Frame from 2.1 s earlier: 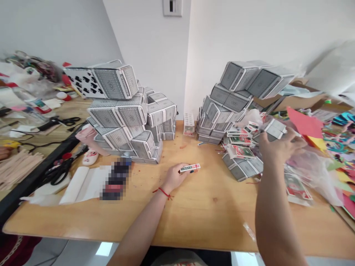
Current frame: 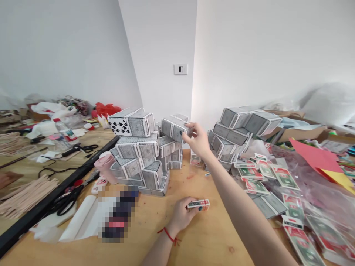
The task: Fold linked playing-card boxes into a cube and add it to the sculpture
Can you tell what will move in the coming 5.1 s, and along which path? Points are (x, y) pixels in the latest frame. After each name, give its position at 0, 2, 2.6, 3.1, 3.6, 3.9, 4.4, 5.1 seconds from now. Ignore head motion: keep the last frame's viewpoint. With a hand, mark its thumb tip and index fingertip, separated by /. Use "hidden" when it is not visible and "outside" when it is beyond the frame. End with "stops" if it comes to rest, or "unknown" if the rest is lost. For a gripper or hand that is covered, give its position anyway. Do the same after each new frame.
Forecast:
grey L-shaped block of linked playing-card boxes: (176, 128) (190, 139) (185, 185) (182, 184) (182, 180) (183, 174) stops
red and green pack of playing cards: (198, 205) (199, 204) (200, 205) (200, 205) (200, 205) (200, 205) (200, 205) (207, 198)
left hand: (200, 208)/(201, 205) (200, 211)/(200, 199) (182, 200)/(172, 189) (179, 207)/(173, 189) (184, 202)/(181, 189) (181, 192)/(183, 182) (192, 191)/(182, 177) (203, 208)/(200, 192)
right hand: (183, 133)/(186, 127) (203, 138)/(205, 135) (192, 173)/(192, 167) (188, 175)/(184, 172) unknown

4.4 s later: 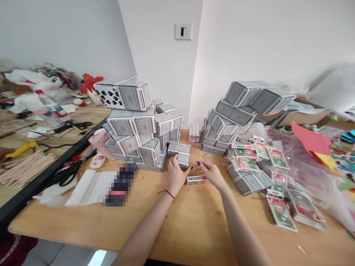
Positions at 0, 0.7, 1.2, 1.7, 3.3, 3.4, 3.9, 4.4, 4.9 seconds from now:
grey L-shaped block of linked playing-card boxes: (180, 153) (180, 153) (186, 154) (193, 153) (188, 154) (189, 154) (198, 133) (202, 111) (202, 116)
red and green pack of playing cards: (196, 180) (202, 174) (203, 177) (204, 177) (189, 183) stops
left hand: (188, 168)/(178, 156) (197, 183)/(195, 169) (191, 172)/(191, 164) (200, 165)/(203, 168) (185, 170)/(186, 171) (185, 168)/(187, 168) (196, 151)/(190, 139) (186, 110)/(197, 106) (189, 114)/(198, 112)
right hand: (198, 166)/(196, 164) (206, 170)/(203, 166) (208, 170)/(205, 166) (209, 170)/(206, 167) (194, 163)/(200, 158) (194, 164)/(201, 161) (195, 173)/(203, 168) (198, 174)/(198, 178) (198, 173)/(197, 177)

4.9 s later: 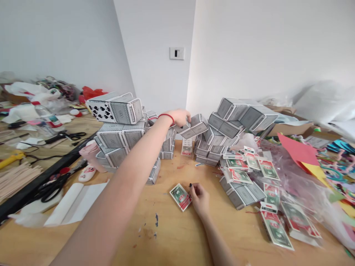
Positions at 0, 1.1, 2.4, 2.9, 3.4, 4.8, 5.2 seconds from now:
red and green pack of playing cards: (181, 197) (186, 187) stops
left hand: (181, 126)/(189, 124) (183, 188)/(180, 175) (185, 194)/(185, 177) (183, 193)/(185, 176) (184, 192)/(186, 178) (185, 191)/(189, 179) (186, 192)/(189, 180)
right hand: (191, 186)/(190, 190) (185, 195)/(187, 182) (192, 185)/(190, 178) (191, 185)/(189, 178) (191, 185)/(190, 179) (193, 186)/(193, 183) (193, 187)/(193, 184)

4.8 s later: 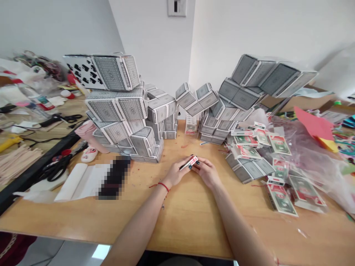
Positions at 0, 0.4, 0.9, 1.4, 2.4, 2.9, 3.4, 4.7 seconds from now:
red and green pack of playing cards: (189, 163) (189, 164) (189, 164) (188, 160) (191, 161) (191, 163) (191, 162) (196, 171)
left hand: (191, 167)/(194, 157) (191, 168)/(194, 158) (192, 168)/(195, 157) (189, 164)/(193, 156) (189, 165)/(191, 159) (187, 165)/(191, 160) (187, 165)/(190, 161) (184, 161)/(186, 161)
right hand: (199, 163)/(198, 160) (198, 163)/(199, 160) (198, 163)/(198, 160) (197, 160)/(195, 156) (192, 165)/(191, 157) (190, 167)/(192, 153) (189, 168)/(192, 154) (196, 164)/(194, 159)

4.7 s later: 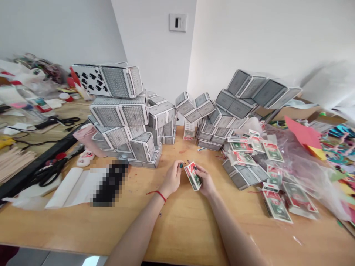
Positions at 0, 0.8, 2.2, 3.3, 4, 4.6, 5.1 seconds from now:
red and green pack of playing cards: (194, 177) (195, 176) (199, 174) (192, 170) (192, 170) (189, 171) (192, 168)
clear plastic wrapper: hidden hidden (201, 171) (194, 170) (197, 169) (262, 159) hidden
left hand: (182, 167)/(185, 166) (179, 162)/(178, 166) (192, 180)/(194, 175) (186, 173)/(188, 172) (185, 169)/(185, 167) (180, 169)/(183, 166) (181, 170)/(185, 167)
right hand: (194, 170)/(192, 165) (194, 174)/(187, 171) (200, 170)/(200, 170) (197, 168)/(191, 167) (202, 165)/(202, 162) (264, 164)/(260, 155) (217, 158)/(212, 160)

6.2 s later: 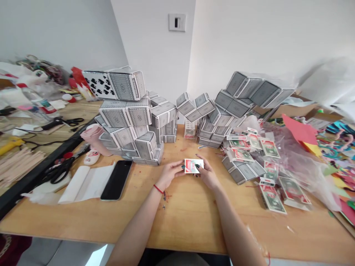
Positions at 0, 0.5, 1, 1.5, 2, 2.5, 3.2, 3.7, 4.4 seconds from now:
left hand: (185, 167)/(186, 161) (184, 167)/(185, 162) (183, 167)/(185, 162) (182, 167)/(184, 162) (184, 169)/(186, 164) (187, 169)/(187, 166) (189, 168)/(189, 167) stops
right hand: (197, 167)/(197, 155) (197, 167)/(197, 155) (197, 167)/(196, 155) (197, 167)/(196, 156) (197, 167)/(196, 155) (196, 167)/(196, 155) (196, 165)/(194, 157) (198, 163)/(197, 155) (200, 161)/(200, 161)

